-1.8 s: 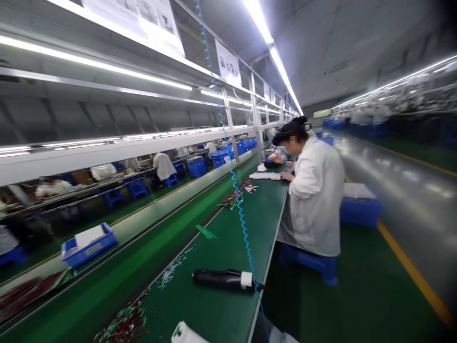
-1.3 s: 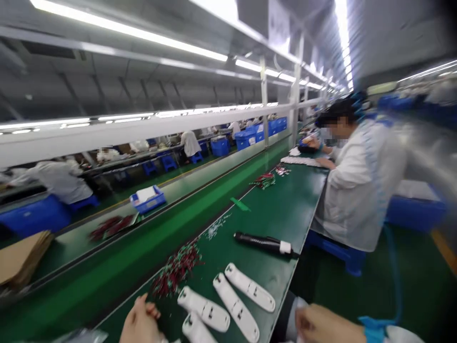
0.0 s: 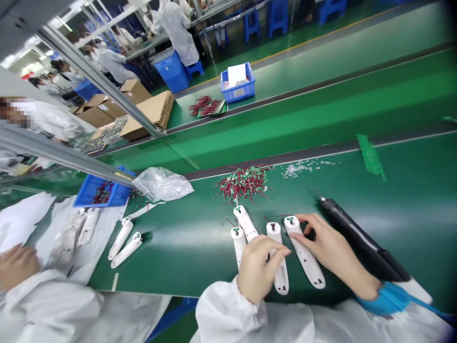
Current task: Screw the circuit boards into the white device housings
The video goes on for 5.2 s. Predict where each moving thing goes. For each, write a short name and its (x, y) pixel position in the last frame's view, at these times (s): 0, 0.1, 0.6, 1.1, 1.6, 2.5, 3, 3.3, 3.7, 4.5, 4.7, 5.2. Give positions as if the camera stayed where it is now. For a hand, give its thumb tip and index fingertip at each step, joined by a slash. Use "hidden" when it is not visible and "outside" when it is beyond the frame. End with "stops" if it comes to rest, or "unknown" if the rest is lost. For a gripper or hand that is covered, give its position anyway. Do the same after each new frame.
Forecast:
black electric screwdriver: (371, 250) (371, 250) (371, 250) (371, 250) (371, 250) hidden hidden hidden (365, 160) (370, 205) (375, 201) (380, 198)
white device housing: (278, 259) (278, 259) (275, 250) (276, 250) (276, 252) (276, 256) stops
left hand: (286, 248)/(289, 254) (299, 258)/(300, 263) (292, 265)/(294, 268) (296, 266)/(296, 269) (293, 262)/(294, 266) (293, 259)/(293, 262) (283, 256)/(284, 260) (283, 253)/(282, 258) (277, 249)/(280, 253) (287, 245)/(291, 246) stops
right hand: (292, 232)/(294, 219) (295, 232)/(296, 220) (280, 225)/(277, 226) (280, 227)/(279, 231) (285, 231)/(274, 231) unknown

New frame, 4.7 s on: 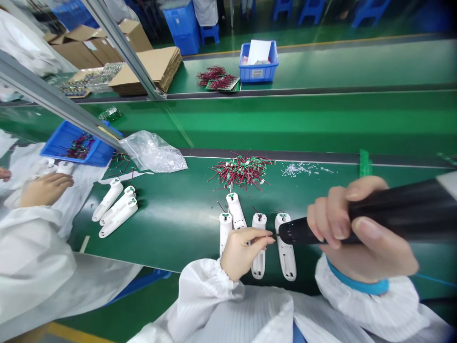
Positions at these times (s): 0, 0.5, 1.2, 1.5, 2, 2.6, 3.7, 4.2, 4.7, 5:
black electric screwdriver: (382, 213) (386, 212) (386, 211) (371, 213) (345, 184) (302, 171) (359, 183) (361, 185) (305, 170) (291, 169)
left hand: (272, 238)/(276, 238) (269, 238)/(275, 238) (270, 237)/(274, 239) (272, 239)/(274, 242) (267, 235)/(265, 239) (263, 235)/(264, 237) (272, 234)/(268, 240) (270, 234)/(269, 238) (269, 239)/(269, 243) (270, 244)/(269, 249)
right hand: (357, 220)/(357, 204) (366, 213)/(366, 194) (362, 215)/(363, 198) (334, 217)/(339, 200) (297, 189)/(309, 177) (268, 177)/(274, 170) (313, 199)/(314, 183) (318, 196)/(319, 181) (269, 179)/(277, 170) (258, 178)/(265, 172)

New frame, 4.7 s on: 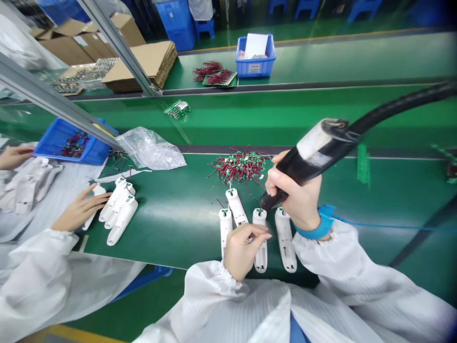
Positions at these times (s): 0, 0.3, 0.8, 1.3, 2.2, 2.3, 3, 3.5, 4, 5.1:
black electric screwdriver: (303, 162) (290, 162) (307, 160) (363, 176) (409, 186) (414, 187) (368, 174) (332, 161) (322, 161) (388, 178)
white device housing: (286, 240) (286, 240) (286, 240) (286, 240) (286, 240) (286, 240) (286, 240) (286, 240) (285, 239) (314, 243)
left hand: (269, 232)/(269, 237) (269, 238)/(268, 243) (269, 235)/(267, 240) (271, 229)/(268, 236) (278, 230)/(281, 231) (279, 231)/(282, 231) (275, 223)/(278, 223) (290, 231)/(290, 231) (290, 230)/(287, 228) (281, 231)/(282, 214)
right hand: (268, 172)/(276, 163) (257, 171)/(264, 166) (267, 173)/(272, 161) (317, 191)/(321, 175) (381, 182)/(389, 165) (385, 183)/(396, 166) (319, 176)/(331, 168) (292, 168)/(300, 162) (288, 169)/(295, 161) (344, 187)/(346, 173)

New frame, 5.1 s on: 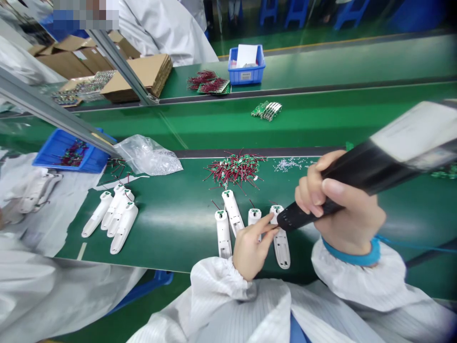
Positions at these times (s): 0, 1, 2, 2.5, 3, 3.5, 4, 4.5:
black electric screwdriver: (357, 171) (387, 192) (355, 180) (324, 180) (371, 142) (338, 142) (408, 172) (400, 177)
white device housing: (254, 233) (290, 236) (296, 238) stops
white device housing: (233, 214) (233, 214) (262, 238) (263, 239) (273, 248) stops
white device housing: (224, 235) (224, 235) (224, 235) (224, 235) (235, 234) (248, 246) (261, 249) (261, 249)
left hand: (276, 230)/(276, 214) (281, 231)/(276, 211) (271, 226)/(263, 207) (275, 227)/(266, 207) (245, 224)/(239, 217) (248, 227)/(245, 226) (273, 225)/(272, 206) (273, 222)/(275, 227)
right hand: (322, 182)/(323, 170) (366, 186)/(375, 173) (312, 183)/(322, 175) (287, 185)/(294, 179) (328, 140)/(345, 131) (318, 134)/(330, 130) (385, 164)/(384, 153) (377, 171)/(377, 159)

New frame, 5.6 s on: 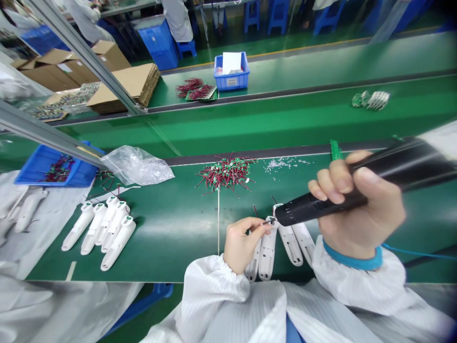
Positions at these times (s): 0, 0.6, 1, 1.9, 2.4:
black electric screwdriver: (371, 179) (381, 185) (358, 172) (314, 171) (347, 183)
left hand: (267, 225)/(270, 231) (265, 223)/(271, 223) (272, 231)/(271, 237) (276, 240)/(280, 245) (270, 236)/(272, 238)
right hand: (355, 173)/(355, 163) (354, 178)/(358, 168) (322, 173)/(330, 164) (283, 179)/(289, 170) (313, 194)/(317, 180)

